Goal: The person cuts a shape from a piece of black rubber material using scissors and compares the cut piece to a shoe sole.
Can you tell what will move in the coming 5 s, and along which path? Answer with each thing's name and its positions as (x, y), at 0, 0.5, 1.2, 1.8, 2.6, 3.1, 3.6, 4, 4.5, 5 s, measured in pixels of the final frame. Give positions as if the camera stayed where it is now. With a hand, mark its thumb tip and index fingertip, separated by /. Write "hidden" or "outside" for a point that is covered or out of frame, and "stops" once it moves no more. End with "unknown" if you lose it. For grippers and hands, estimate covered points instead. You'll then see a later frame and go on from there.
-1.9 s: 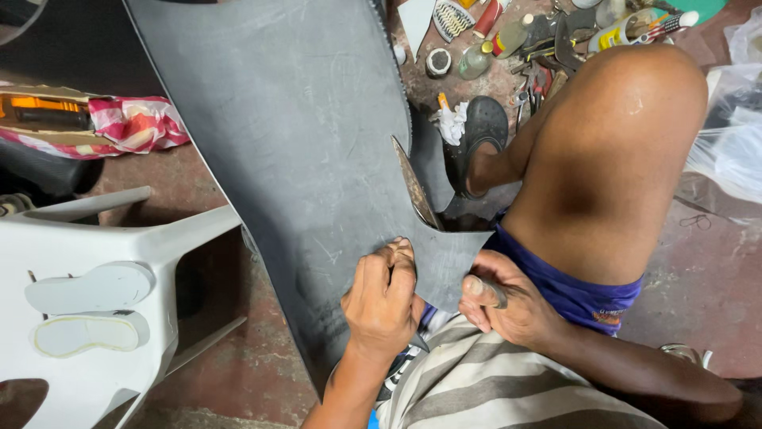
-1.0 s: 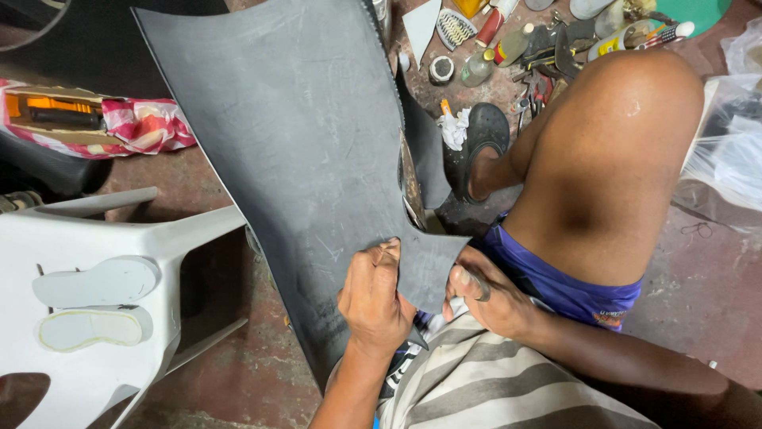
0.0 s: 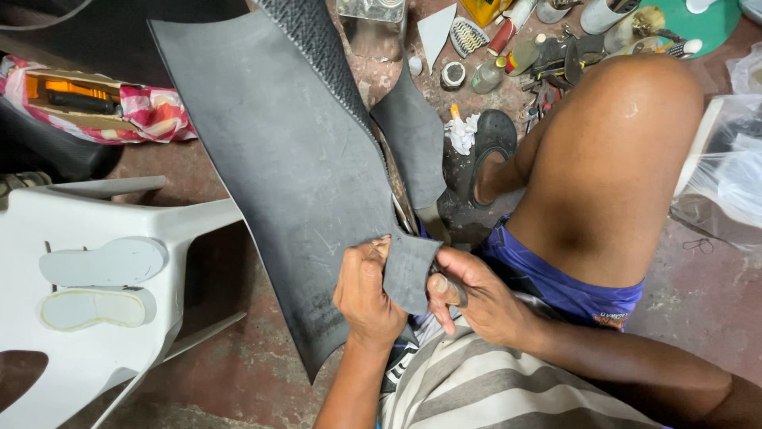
large metal scissors: (407, 217) (385, 231) (413, 275) (486, 229) (530, 206) (602, 50) (600, 73) (591, 65) (579, 56) (537, 34)
large black rubber sheet: (292, 167) (260, 184) (223, 222) (186, 239) (112, 43) (257, 92) stops
sole-shaped rubber piece: (412, 137) (378, 145) hidden hidden hidden (371, 143) (362, 170) (358, 181) (355, 190) (321, 127)
left hand: (407, 257)/(387, 245) (379, 264)/(361, 257) (247, 313)/(242, 316) (140, 299)/(138, 288) (154, 71)/(139, 51) (380, 77)/(361, 52) (311, 172)/(312, 171) (358, 201)/(358, 210) (362, 210)/(361, 208) (337, 194)/(335, 191)
right hand: (433, 278)/(428, 293) (410, 277)/(408, 296) (448, 322)/(442, 320) (515, 256)/(496, 267) (572, 233)/(535, 247) (686, 106)/(611, 136) (632, 131)/(603, 159) (636, 152)/(626, 158) (636, 102)/(589, 144) (563, 71)/(529, 94)

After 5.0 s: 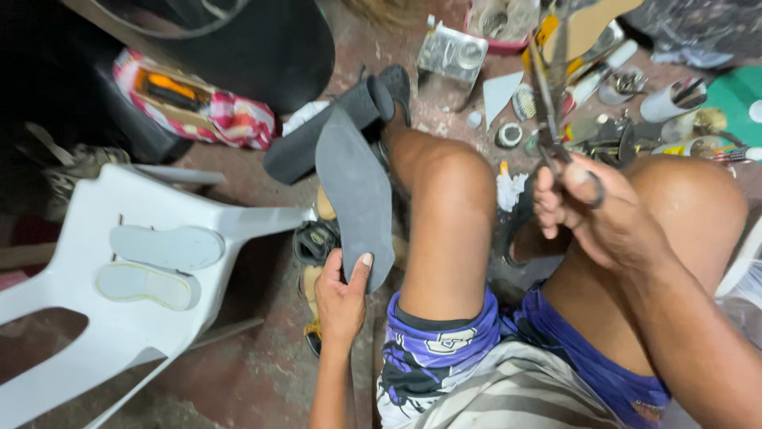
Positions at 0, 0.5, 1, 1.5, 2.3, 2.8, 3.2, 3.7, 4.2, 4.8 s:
large metal scissors: (552, 141) (485, 105) (484, 83) (456, 97) (417, 103) (430, 176) (444, 223) (431, 235) (407, 241) (405, 239)
sole-shaped rubber piece: (355, 197) (426, 142) (409, 141) (383, 138) (342, 155) (241, 177) (248, 198) (247, 201) (252, 203) (246, 205)
left hand: (367, 258)/(363, 254) (419, 234)/(425, 215) (398, 204)/(418, 173) (415, 224)/(411, 186) (406, 230)/(386, 203) (338, 205)/(317, 186) (335, 218)/(316, 201) (340, 217)/(307, 204) stops
right hand: (577, 173)/(546, 185) (466, 154)/(454, 132) (454, 139)/(453, 113) (440, 136)/(424, 113) (404, 140)/(393, 138) (450, 224)/(434, 228) (463, 270)/(454, 268) (450, 283)/(446, 278) (438, 295)/(435, 291) (434, 297)/(430, 286)

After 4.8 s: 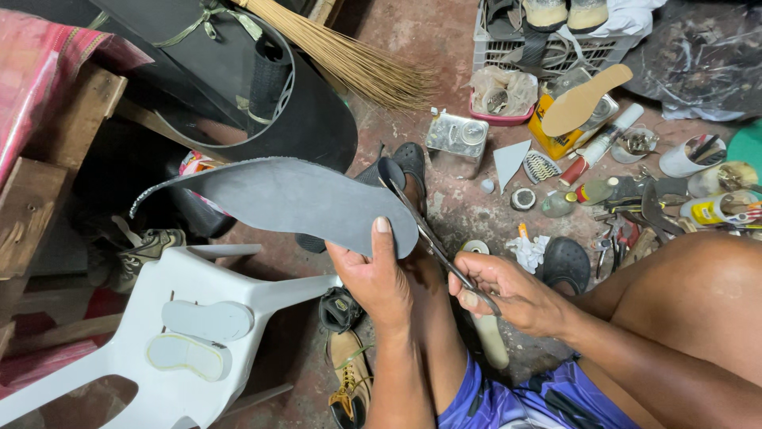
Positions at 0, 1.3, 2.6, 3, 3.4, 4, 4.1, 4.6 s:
large metal scissors: (438, 248) (433, 244) (430, 246) (432, 252) (449, 302) (467, 329) (467, 331) (461, 337)
sole-shaped rubber piece: (307, 200) (308, 202) (297, 203) (293, 207) (332, 222) (354, 236) (354, 237) (346, 236)
left hand: (380, 222)/(352, 208) (386, 226)/(359, 213) (374, 224)/(340, 209) (373, 225)/(340, 210) (395, 267)/(371, 247) (412, 286)/(390, 265) (411, 286)/(390, 263) (404, 288)/(378, 257)
right hand: (460, 302)/(458, 296) (456, 304)/(473, 293) (452, 300)/(467, 294) (450, 304)/(464, 294) (471, 357)/(477, 359) (479, 379)/(488, 382) (479, 380)/(488, 382) (480, 385)/(479, 383)

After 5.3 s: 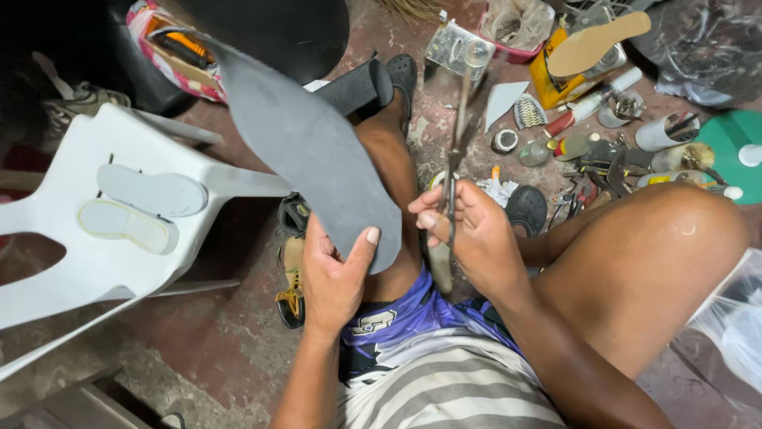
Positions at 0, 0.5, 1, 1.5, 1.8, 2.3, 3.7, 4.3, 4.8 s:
large metal scissors: (454, 161) (421, 167) (425, 246) (421, 252) (424, 251) (431, 250) (433, 249) (429, 253) (422, 250)
sole-shaped rubber piece: (316, 155) (329, 157) (310, 142) (313, 141) (315, 141) (318, 140) (333, 138) (328, 138) (332, 143)
left hand: (373, 232)/(351, 198) (373, 231)/(359, 198) (375, 203)/(354, 179) (380, 201)/(359, 178) (384, 205)/(362, 178) (393, 209)/(365, 179) (397, 219)/(374, 184) (395, 226)/(372, 193) (387, 221)/(368, 192)
right hand: (431, 220)/(431, 208) (409, 210)/(407, 207) (436, 292)/(426, 290) (429, 302)/(426, 300) (433, 301)/(425, 297) (433, 304)/(441, 297) (438, 303)/(445, 295) (442, 310)/(442, 300) (434, 299)/(437, 302)

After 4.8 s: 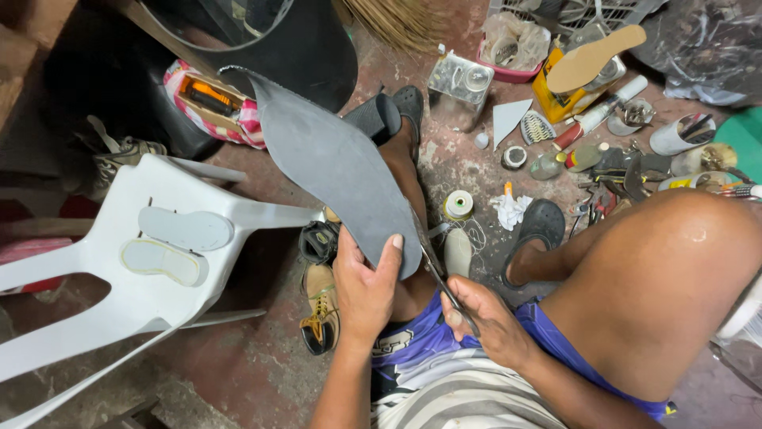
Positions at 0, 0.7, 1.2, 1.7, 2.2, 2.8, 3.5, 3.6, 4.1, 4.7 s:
large metal scissors: (432, 265) (465, 295) (468, 296) (470, 289) (466, 289) (466, 291) (469, 293) (469, 295) (478, 297) (474, 291)
sole-shaped rubber piece: (339, 170) (385, 212) (377, 211) (371, 220) (373, 208) (376, 211) (387, 209) (387, 210) (401, 211) (403, 214)
left hand: (395, 239)/(376, 212) (404, 226)/(365, 177) (428, 254)/(367, 180) (396, 280)/(382, 269) (439, 264)/(417, 247) (439, 267)/(422, 247) (446, 274)/(430, 251) (446, 275)/(430, 252) (437, 254)/(432, 239) (439, 255)/(434, 242)
right hand: (446, 311)/(451, 315) (472, 335)/(483, 343) (477, 340)/(489, 342) (482, 336)/(489, 336) (475, 336)/(486, 336) (476, 344)/(491, 345) (475, 337)/(487, 339) (475, 340)/(488, 344) (484, 339)/(492, 341) (481, 343)/(496, 348)

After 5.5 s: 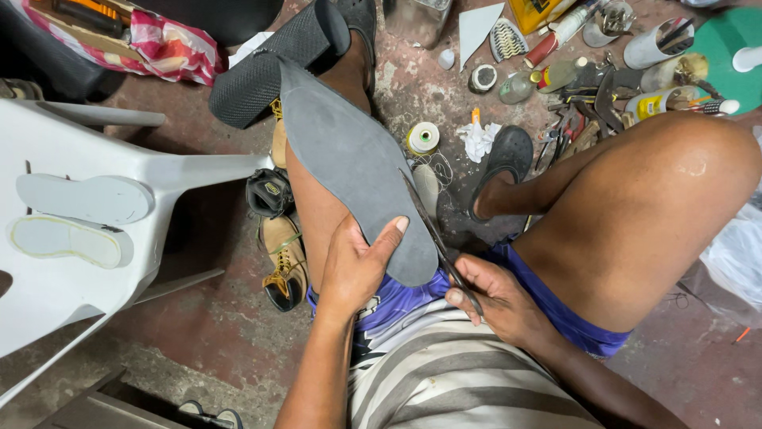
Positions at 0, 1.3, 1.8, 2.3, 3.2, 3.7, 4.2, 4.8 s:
large metal scissors: (441, 248) (449, 244) (445, 241) (450, 243) (451, 238) (451, 240) (454, 233) (453, 227)
sole-shaped rubber piece: (355, 170) (383, 185) (377, 184) (388, 189) (394, 201) (391, 200) (395, 198) (401, 197)
left hand: (403, 224)/(401, 210) (407, 206)/(405, 196) (402, 203)/(406, 198) (404, 199)/(404, 192) (408, 204)/(410, 197) (407, 204)/(410, 197) (411, 202)/(411, 193) (416, 207)/(417, 201)
right hand: (446, 293)/(455, 297) (454, 292)/(451, 295) (452, 296)/(462, 302) (469, 297)/(452, 293) (468, 311)/(480, 304) (466, 309)/(479, 309) (467, 300)/(470, 301) (466, 300)/(461, 292)

